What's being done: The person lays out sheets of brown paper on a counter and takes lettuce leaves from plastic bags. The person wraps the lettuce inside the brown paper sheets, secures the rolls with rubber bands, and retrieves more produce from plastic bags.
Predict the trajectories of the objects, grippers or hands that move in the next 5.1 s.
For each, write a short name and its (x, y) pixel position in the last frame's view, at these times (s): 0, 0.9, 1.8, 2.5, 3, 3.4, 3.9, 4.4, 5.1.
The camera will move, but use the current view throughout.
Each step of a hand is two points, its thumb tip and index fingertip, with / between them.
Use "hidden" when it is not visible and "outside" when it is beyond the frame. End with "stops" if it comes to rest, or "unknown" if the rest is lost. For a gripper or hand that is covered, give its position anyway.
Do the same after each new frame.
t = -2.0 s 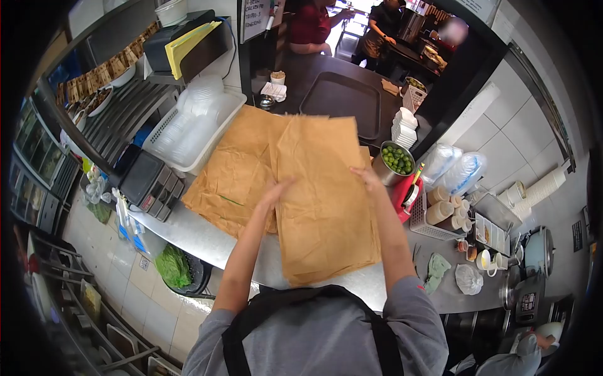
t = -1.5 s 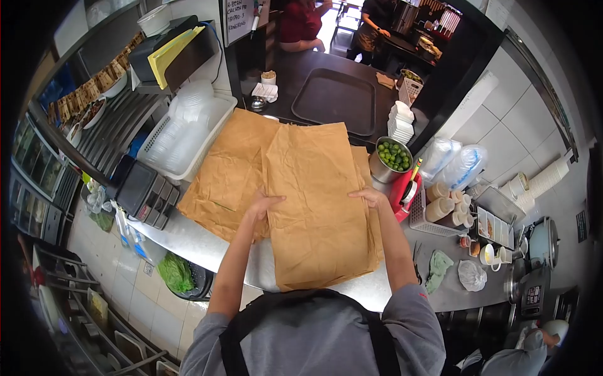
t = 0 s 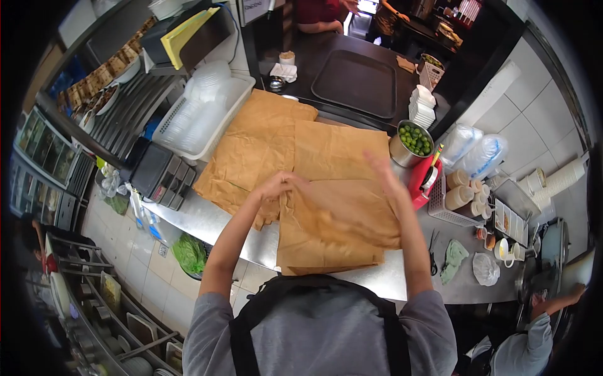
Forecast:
large stack of brown paper sheets: (337, 202) (339, 193) (339, 193) (342, 258) (337, 203) (280, 148) (220, 133) (269, 139) (254, 185)
small stack of brown paper sheets: (250, 155) (258, 156) (233, 126) (373, 159) (336, 191) hidden hidden hidden hidden
single brown paper sheet: hidden hidden hidden hidden hidden (387, 175) (387, 175) (362, 173) (331, 174)
left hand: (292, 188)/(305, 181) (235, 157)/(212, 161) (208, 119)/(207, 104) (313, 183)/(312, 171) (292, 202)/(285, 192) (208, 163)/(221, 161) (172, 146)/(170, 134) (218, 130)/(217, 113) (221, 172)/(209, 159)
right hand: (384, 157)/(366, 152) (379, 191)/(381, 177) (380, 184)/(380, 175) (388, 177)/(381, 175) (367, 192)/(368, 172) (325, 155)/(330, 117) (366, 154)/(393, 154) (358, 175)/(381, 167) (351, 174)/(376, 161)

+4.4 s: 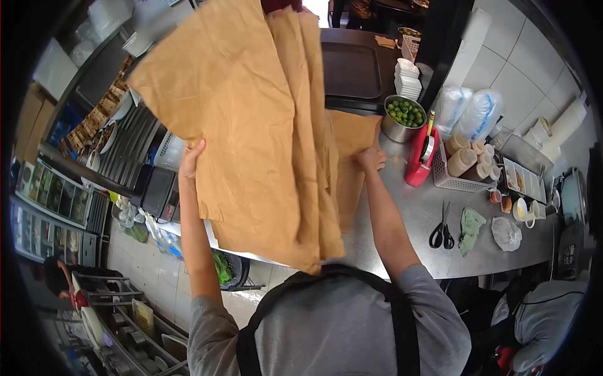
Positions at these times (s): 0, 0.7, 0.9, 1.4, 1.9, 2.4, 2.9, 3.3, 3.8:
large stack of brown paper sheets: (254, 141) (259, 187) (251, 188) stops
single brown paper sheet: (351, 155) (324, 162) (325, 157) (323, 154) (297, 143) (260, 182) (245, 188) (251, 184) (251, 184)
green plastic bag of lettuce: (221, 268) (221, 268) (221, 268) (221, 268) (221, 268) (221, 268) (221, 268) (221, 268) (208, 264)
left hand: (205, 142)/(202, 128) (222, 182)/(210, 172) (295, 193)/(277, 169) (287, 205)/(288, 188) (280, 207)/(277, 188) (208, 216)/(201, 202) (254, 201)/(236, 193) (215, 270)/(205, 270) (222, 271)/(224, 271)
right hand: (354, 159)/(376, 147) (347, 159)/(369, 141) (352, 152)/(373, 143) (347, 104)/(348, 103) (316, 46)/(304, 48) (306, 158)/(304, 156) (252, 190)/(250, 167) (241, 203)/(238, 180) (298, 237)/(306, 221)

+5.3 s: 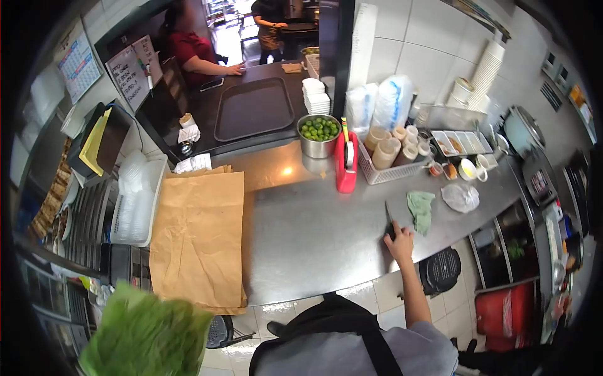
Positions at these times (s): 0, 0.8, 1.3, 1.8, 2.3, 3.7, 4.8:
green plastic bag of lettuce: (146, 334) (296, 221) (294, 213) (293, 227) (286, 242) (278, 250) (278, 250)
black-handled scissors: (391, 224) (269, 113) stops
small brown paper scrap: (323, 175) (323, 175) (323, 176) (322, 176) (320, 181) (165, 353) hidden
left hand: (101, 349)/(103, 335) (259, 266)/(265, 264) (263, 245)/(254, 246) (264, 266)/(271, 265) (269, 281)/(272, 288) (155, 363)/(155, 360) (94, 310)/(101, 309)
right hand: (388, 237)/(395, 222) (267, 117)/(271, 109) (252, 134)/(253, 129) (325, 186)/(319, 182) (318, 186)/(316, 185) (151, 364)/(147, 362) (62, 261)/(57, 259)

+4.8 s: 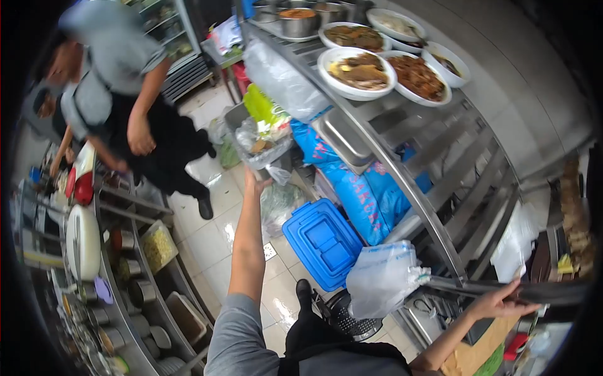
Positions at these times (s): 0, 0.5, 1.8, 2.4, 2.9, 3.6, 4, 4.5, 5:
green plastic bag of lettuce: (490, 361) (490, 361) (486, 367) (487, 374) (486, 374) (489, 373) outside (486, 373) outside
left hand: (246, 163)/(252, 167) (356, 346)/(349, 340) (493, 368)/(497, 363) (501, 373)/(503, 372) outside outside/(495, 375) outside (495, 375)/(493, 375) outside
right hand: (521, 279)/(540, 300) (499, 362)/(525, 354) (497, 369)/(498, 368) (500, 370)/(501, 368) outside (501, 375)/(503, 373) outside (497, 374)/(497, 374) outside

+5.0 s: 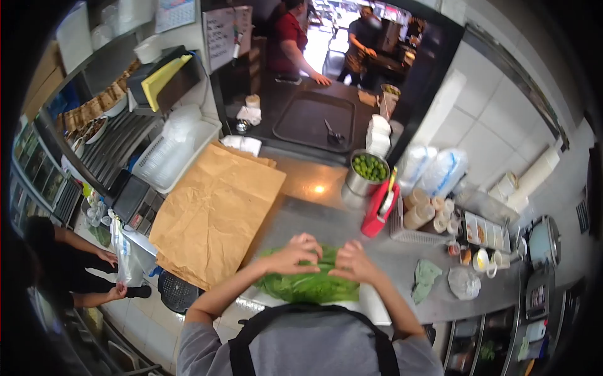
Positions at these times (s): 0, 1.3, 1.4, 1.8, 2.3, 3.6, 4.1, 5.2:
single brown paper sheet: (217, 213) (217, 213) (217, 213) (217, 213) (217, 213) (304, 260) (316, 201) (328, 246)
green plastic bag of lettuce: (309, 275) (385, 279) (385, 281) (383, 282) (404, 282) (414, 284) (422, 288) (424, 287)
light green cloth: (426, 280) hidden hidden (440, 264) hidden hidden hidden (532, 340)
left hand: (316, 272)/(312, 265) (344, 249)/(341, 249) (351, 251)/(348, 249) (350, 283)/(352, 260) (377, 295)/(372, 276) (301, 267)/(306, 255) (257, 203)/(261, 204) (422, 300)/(433, 289)
right hand: (332, 272)/(342, 267) (439, 284)/(441, 278) (435, 282)/(438, 273) (434, 271)/(434, 261) (445, 300)/(444, 296) (439, 296)/(454, 290) (363, 272)/(385, 243) (449, 290)/(454, 288)

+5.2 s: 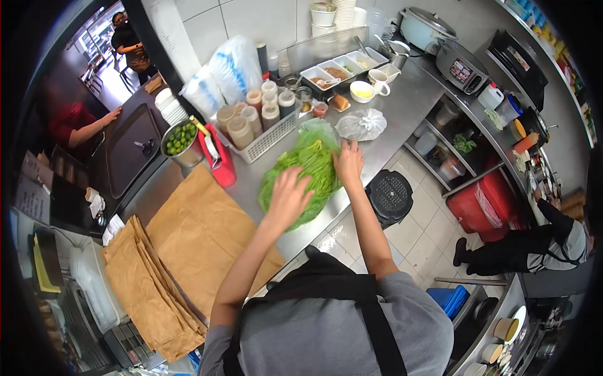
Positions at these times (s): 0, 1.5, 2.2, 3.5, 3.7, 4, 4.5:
romaine lettuce head: (300, 180) (200, 145) (211, 274) (222, 270) stops
romaine lettuce head: hidden hidden hidden (312, 146) (280, 131) (179, 218) (210, 248)
left hand: (310, 192)/(308, 173) (133, 145)/(131, 112) (244, 261)/(232, 241) (321, 144)/(318, 124) (279, 119)/(269, 93) (195, 212)/(197, 179) (235, 238)/(233, 225)
right hand: (340, 150)/(344, 143) (349, 155)/(352, 143) (354, 159)/(357, 149) (353, 156)/(351, 157) (354, 156)/(351, 157) (355, 156)/(352, 158) (354, 150)/(348, 155)

